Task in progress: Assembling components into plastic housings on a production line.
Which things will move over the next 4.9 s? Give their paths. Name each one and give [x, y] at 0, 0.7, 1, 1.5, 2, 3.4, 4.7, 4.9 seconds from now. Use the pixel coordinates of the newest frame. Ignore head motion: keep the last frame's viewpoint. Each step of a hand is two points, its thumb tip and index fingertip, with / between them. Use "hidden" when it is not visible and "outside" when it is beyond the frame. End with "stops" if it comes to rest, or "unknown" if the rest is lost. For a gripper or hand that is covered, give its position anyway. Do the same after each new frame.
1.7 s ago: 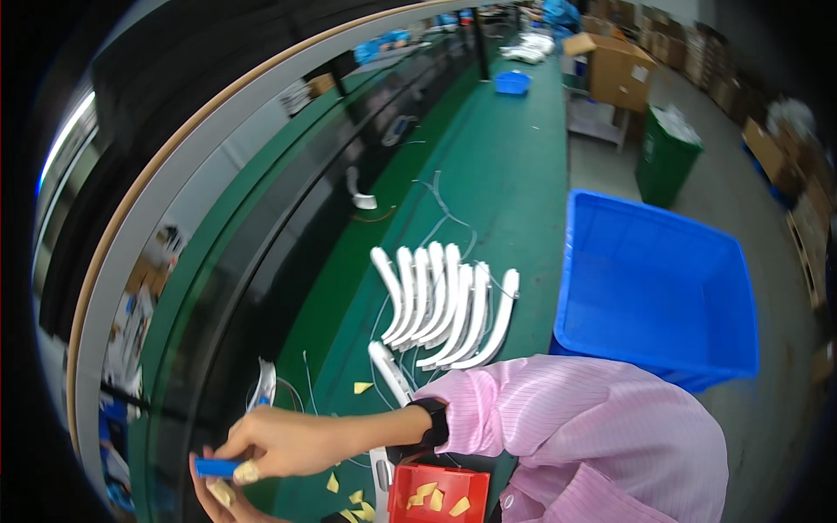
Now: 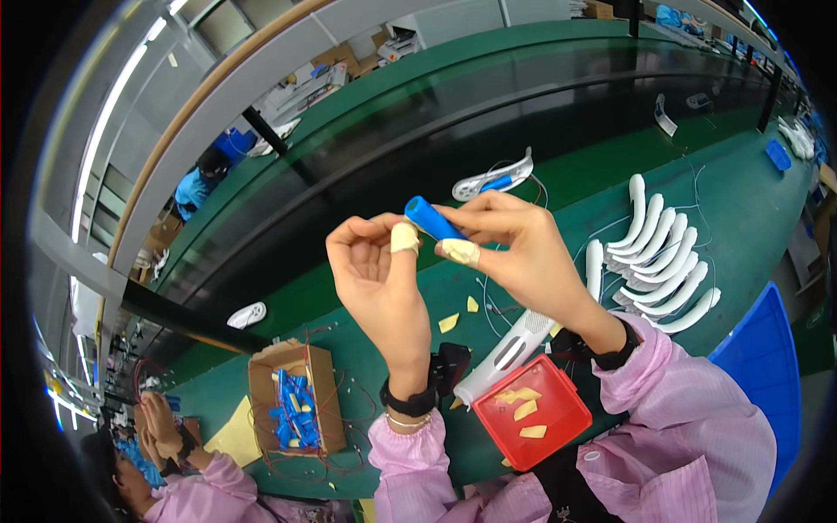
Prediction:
blue battery with wire: [433, 222] [576, 128] [588, 117] [487, 152] [405, 265] [386, 266] hidden hidden
white curved plastic housing: [507, 353] [507, 353] [526, 331] [397, 245] [377, 231] [379, 248] [366, 210] [366, 210]
left hand: [403, 230]/[375, 219] [514, 334]/[509, 303] [524, 357]/[525, 303] [338, 224]/[373, 195] [328, 249]/[364, 198] [326, 252]/[358, 204] [272, 365]/[265, 370] [288, 384]/[282, 393]
right hand: [449, 247]/[437, 208] [599, 124]/[572, 94] [597, 124]/[576, 90] [506, 192]/[495, 140] [427, 289]/[410, 249] [428, 274]/[429, 172] [517, 154]/[497, 141] [512, 166]/[491, 153]

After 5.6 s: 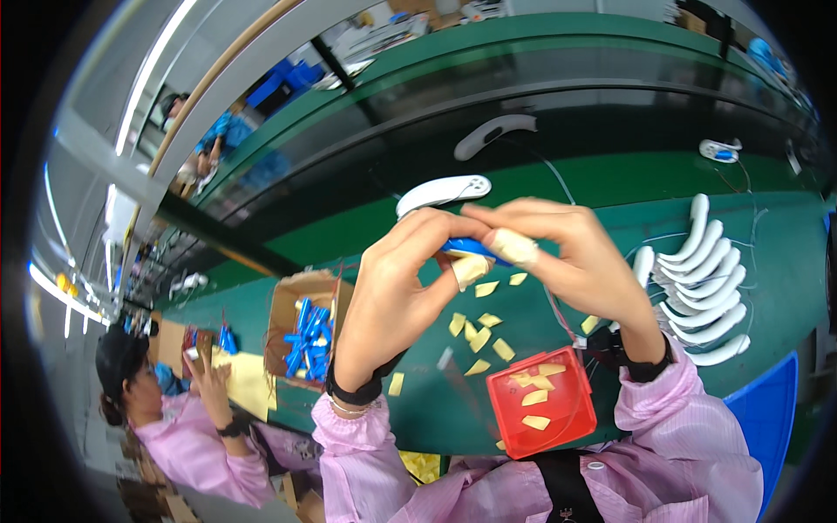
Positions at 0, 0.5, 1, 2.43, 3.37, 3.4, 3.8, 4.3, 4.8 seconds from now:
blue battery with wire: [471, 248] [502, 182] [501, 180] [651, 129] [512, 175] [514, 174] [498, 164] [543, 161] [584, 160]
white curved plastic housing: [442, 192] [442, 192] [442, 192] [552, 184] [495, 146] [493, 143] [511, 146] [442, 152] [578, 155]
left hand: [478, 264]/[476, 235] [481, 187]/[479, 162] [474, 182]/[476, 158] [557, 195]/[549, 181] [477, 185]/[509, 162] [476, 185]/[508, 162] [501, 178]/[512, 165] [446, 150]/[464, 148] [304, 306]/[305, 302]
right hand: [498, 246]/[476, 217] [522, 207]/[499, 154] [517, 202]/[507, 157] [675, 141]/[664, 115] [531, 204]/[528, 166] [530, 206]/[527, 168] [537, 223]/[519, 185] [604, 160]/[587, 131] [589, 167]/[566, 142]

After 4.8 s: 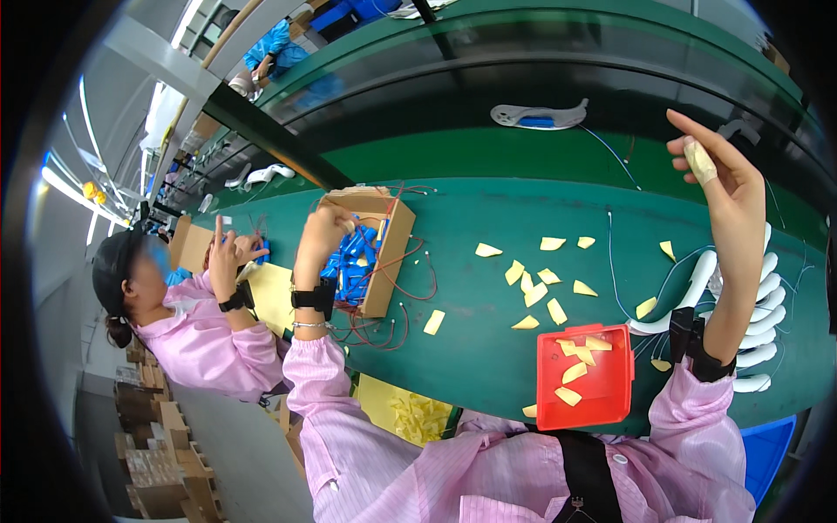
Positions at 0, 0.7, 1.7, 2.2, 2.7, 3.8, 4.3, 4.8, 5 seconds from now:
blue battery with wire: hidden [562, 157] [678, 140] [664, 146] hidden [766, 163] [557, 76] [578, 68] [587, 73]
white curved plastic housing: [685, 298] [685, 298] [685, 298] [685, 298] [685, 298] [694, 109] [567, 97] [590, 88] [594, 96]
left hand: [349, 224]/[350, 219] [507, 147]/[551, 130] [585, 139]/[592, 116] [560, 134]/[554, 104] [607, 353]/[601, 349] [616, 118]/[658, 106] [530, 50]/[563, 60] [559, 38]/[574, 40] [574, 68]/[565, 85]
right hand: [693, 149]/[675, 118] [610, 182]/[577, 160] [619, 180]/[612, 143] [613, 177]/[601, 144] unknown

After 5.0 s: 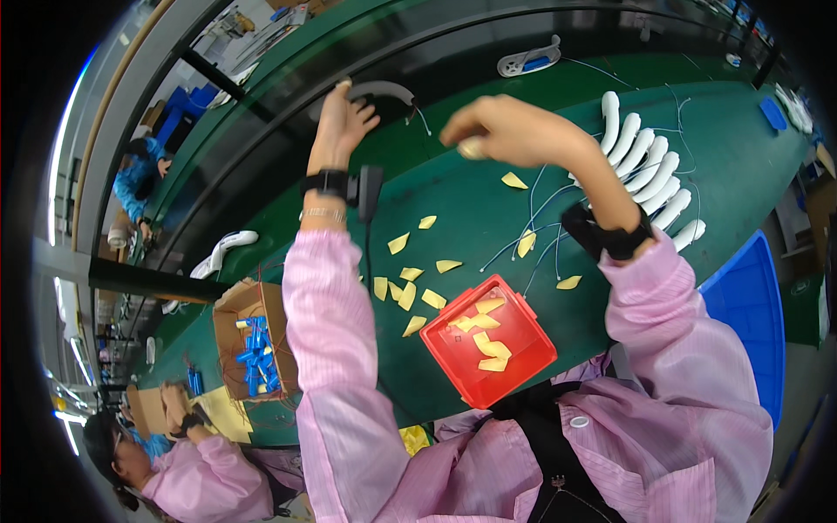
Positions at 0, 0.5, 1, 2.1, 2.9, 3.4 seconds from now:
red plastic bin: [488, 341] [489, 350] [378, 378] [378, 396] [377, 409] [365, 450]
white curved plastic housing: [375, 90] [353, 93] stops
yellow backing paper scraps: [407, 284] [407, 284] [407, 284] [407, 284] [422, 274] [394, 308]
left hand: [348, 76]/[356, 93] [444, 343]/[442, 322] [319, 378]/[318, 365] [317, 403]/[314, 389] [319, 419]/[318, 407] [320, 471]/[318, 459]
right hand: [469, 155]/[448, 135] [576, 286]/[568, 249] [483, 356]/[469, 300] [453, 332]/[465, 275] [428, 240]/[448, 192] [492, 410]/[457, 340]

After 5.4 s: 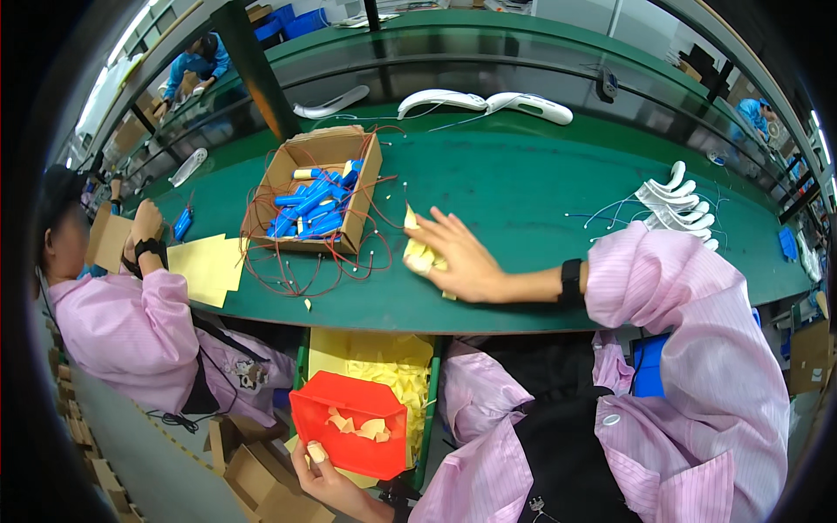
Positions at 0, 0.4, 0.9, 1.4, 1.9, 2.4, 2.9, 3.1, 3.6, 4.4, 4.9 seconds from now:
red plastic bin: [349, 424] [328, 458] [324, 415] [598, 206] [606, 201] stops
white curved plastic housing: [530, 105] [530, 105] [530, 105] [530, 105] [567, 119] [500, 176] [539, 222] stops
white curved plastic housing: [441, 99] [441, 99] [441, 99] [441, 99] [496, 109] [541, 142] [542, 154] [569, 171] stops
white curved plastic housing: [331, 105] [331, 105] [331, 105] [331, 105] [331, 105] [331, 105] [423, 97] [450, 88] [560, 158] [552, 172] [552, 172]
left hand: [313, 445]/[306, 435] [289, 471]/[282, 459] [260, 437]/[252, 419] [527, 199]/[522, 192] [472, 105]/[475, 92] [501, 148]/[504, 141] [420, 113]/[407, 98] [435, 102]/[435, 90] [536, 166]/[545, 172] [317, 191]/[322, 177] [423, 61]/[420, 54]
right hand: [414, 261]/[412, 228] [337, 391]/[324, 346] [384, 390]/[344, 345] [625, 137]/[619, 115] [592, 129]/[584, 117] [541, 184]/[522, 165] [557, 185]/[537, 162] [563, 187]/[541, 176] [576, 195]/[546, 184] [649, 97]/[629, 89] [587, 77]/[566, 69]

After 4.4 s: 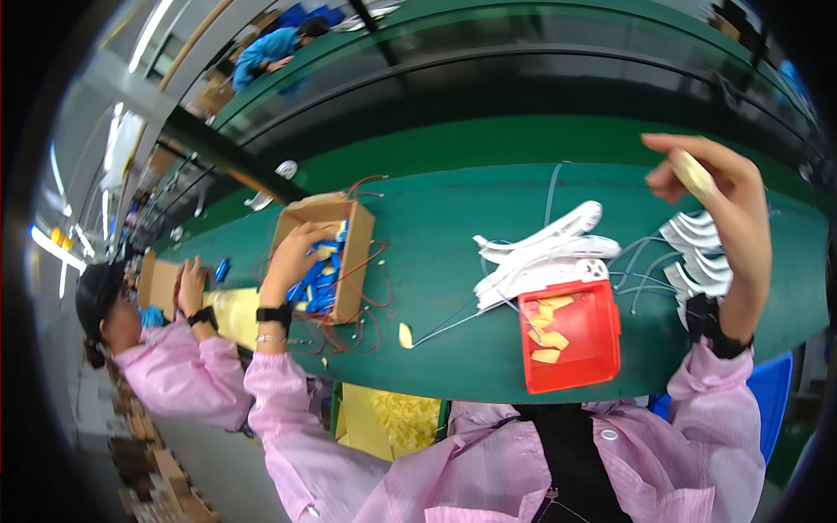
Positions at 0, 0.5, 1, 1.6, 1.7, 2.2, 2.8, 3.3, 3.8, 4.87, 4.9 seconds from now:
blue battery with wire: hidden [364, 150] [577, 96] [568, 107] [566, 109] [561, 105] [568, 107] [559, 121] [549, 125] [558, 130] [567, 120]
yellow adhesive backing strip: hidden [368, 142] [568, 90] hidden hidden hidden [547, 102] [541, 118] [531, 142] [482, 121] [492, 142]
left hand: [327, 252]/[329, 237] [355, 163]/[362, 137] [559, 95]/[562, 76] [549, 104]/[550, 85] [549, 107]/[548, 88] [539, 102]/[519, 74] [526, 108]/[511, 57] [541, 124]/[514, 86] [520, 133]/[512, 101] [506, 136]/[493, 110] [500, 144]/[495, 123]
right hand: [677, 162]/[649, 141] [574, 143]/[553, 117] [589, 106]/[568, 85] [582, 127]/[571, 89] [582, 131]/[570, 91] [572, 132]/[564, 92] [582, 121]/[556, 95] [576, 126]/[546, 109] [566, 141]/[549, 114] [574, 134]/[555, 117] [581, 127]/[560, 113]

